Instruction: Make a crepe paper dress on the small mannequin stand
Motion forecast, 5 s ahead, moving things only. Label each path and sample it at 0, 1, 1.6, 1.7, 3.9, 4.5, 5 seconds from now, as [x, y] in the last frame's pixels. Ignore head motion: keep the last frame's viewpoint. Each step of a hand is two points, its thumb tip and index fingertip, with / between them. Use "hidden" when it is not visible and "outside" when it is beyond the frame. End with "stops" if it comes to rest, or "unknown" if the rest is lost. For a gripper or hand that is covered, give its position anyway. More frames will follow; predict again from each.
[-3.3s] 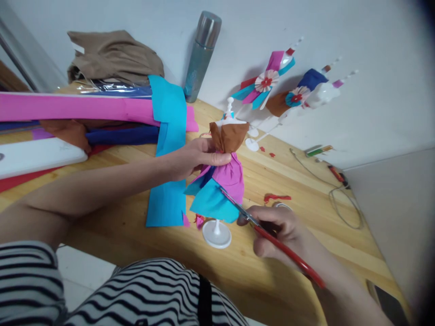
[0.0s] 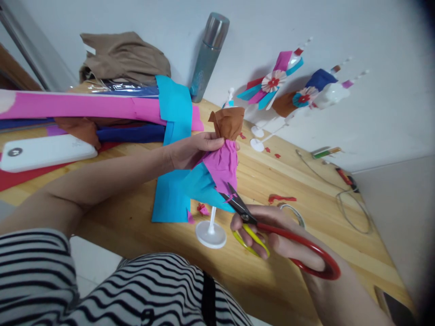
small mannequin with brown, pink and turquoise paper dress: [221, 165] [220, 169] [221, 161] [221, 159] [206, 146] [259, 164] [268, 164]
scissors with red and yellow handles: [256, 226] [258, 230] [257, 244] [258, 252] [237, 233] [239, 214] [239, 214]
left hand: [230, 141]/[236, 150] [231, 148]/[243, 147] [231, 140]/[234, 143] [231, 137]/[233, 141] [202, 114]/[220, 126] [288, 161]/[291, 147] [255, 184]/[267, 152]
right hand: [259, 237]/[232, 233] [253, 246]/[239, 237] [255, 278]/[239, 253] [257, 295]/[236, 250] [241, 235]/[224, 221] [290, 162]/[275, 143] [319, 143]/[298, 131]

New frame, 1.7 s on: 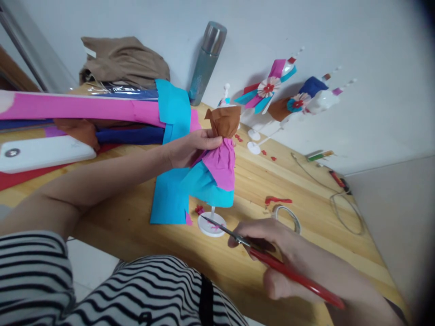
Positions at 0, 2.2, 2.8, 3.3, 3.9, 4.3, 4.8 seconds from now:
small mannequin with brown, pink and turquoise paper dress: [219, 161] [204, 148] [255, 166] [264, 166] [336, 165] [293, 163] [275, 161]
scissors with red and yellow handles: [254, 252] [234, 234] [236, 215] stops
left hand: [228, 140]/[231, 143] [201, 118]/[218, 129] [282, 163]/[285, 150] [252, 185]/[263, 155] [269, 195]/[257, 185] [277, 184]/[266, 175] [275, 175]/[258, 178]
right hand: [254, 293]/[233, 250] [239, 237]/[222, 223] [284, 164]/[271, 145] [311, 146]/[291, 135] [410, 137]/[373, 134] [332, 142]/[315, 136] [313, 148]/[284, 136]

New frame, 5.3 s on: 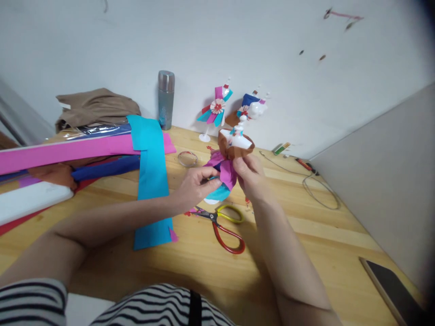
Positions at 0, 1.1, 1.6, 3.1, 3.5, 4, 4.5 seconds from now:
left hand: [225, 181]/[223, 184] [226, 186]/[224, 194] [227, 184]/[227, 191] [225, 186]/[228, 191] [226, 186]/[227, 189] [227, 182]/[220, 187] [226, 180]/[220, 186]
right hand: [232, 156]/[222, 157] [231, 185]/[231, 188] [233, 183]/[233, 191] [233, 186]/[237, 198] [232, 186]/[236, 195] stops

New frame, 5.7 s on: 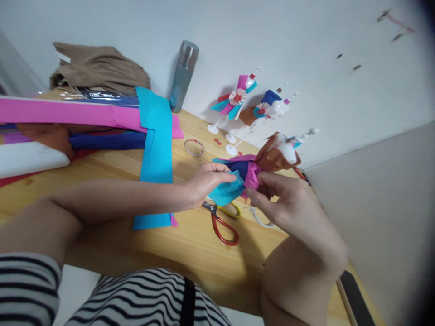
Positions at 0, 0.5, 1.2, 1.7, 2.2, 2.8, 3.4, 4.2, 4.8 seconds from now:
small mannequin with brown, pink and turquoise paper dress: [249, 171] [248, 171] [247, 172] [246, 171] [245, 169] [243, 163] [242, 160] [243, 161] [238, 142]
left hand: [240, 177]/[231, 180] [240, 178]/[234, 186] [243, 173]/[238, 180] [246, 183]/[239, 181] [242, 179]/[235, 176] [235, 165]/[231, 156] [230, 165]/[224, 165] [242, 181]/[234, 182] [239, 166]/[231, 165]
right hand: [247, 187]/[257, 200] [244, 196]/[245, 201] [238, 199]/[252, 215] [231, 194]/[238, 201] [250, 173]/[242, 155] [246, 156]/[243, 146] [250, 152]/[248, 151] [262, 144]/[251, 155] [245, 157]/[255, 151]

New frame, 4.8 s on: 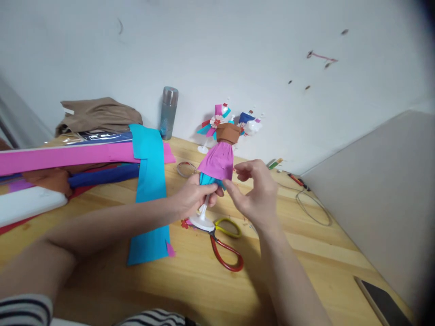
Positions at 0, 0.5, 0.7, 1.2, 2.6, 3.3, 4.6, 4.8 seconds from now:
small mannequin with brown, pink and turquoise paper dress: [218, 163] [218, 164] [218, 165] [220, 169] [216, 171] [216, 167] [224, 181] [227, 180]
left hand: [223, 185]/[217, 185] [218, 188]/[218, 186] [217, 191]/[217, 188] [216, 183]/[214, 192] [213, 185]/[212, 192] [214, 180]/[211, 184] [223, 193]/[218, 195] [223, 192]/[218, 196]
right hand: [227, 176]/[233, 170] [226, 176]/[220, 179] [228, 176]/[224, 177] [227, 177]/[222, 177] [225, 176]/[219, 176] [223, 176]/[217, 178] [231, 168]/[227, 171] [232, 166]/[229, 170]

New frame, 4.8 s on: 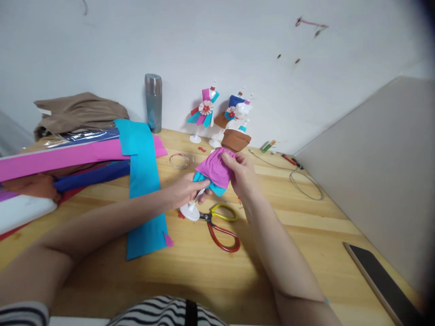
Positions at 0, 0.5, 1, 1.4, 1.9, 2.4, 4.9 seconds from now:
small mannequin with brown, pink and turquoise paper dress: [217, 168] [216, 169] [215, 171] [209, 169] [214, 167] [208, 160] [198, 174]
scissors with red and yellow handles: [215, 222] [215, 222] [215, 222] [215, 222] [215, 222] [215, 222] [221, 206]
left hand: [215, 180]/[210, 185] [208, 181]/[208, 186] [215, 175]/[216, 185] [210, 187]/[209, 192] [214, 177]/[219, 188] [210, 174]/[210, 191] [187, 169]/[181, 192]
right hand: [221, 153]/[219, 157] [225, 153]/[220, 158] [213, 151]/[222, 161] [215, 155]/[217, 164] [216, 154]/[218, 151] [224, 153]/[223, 159] [226, 207]/[210, 215]

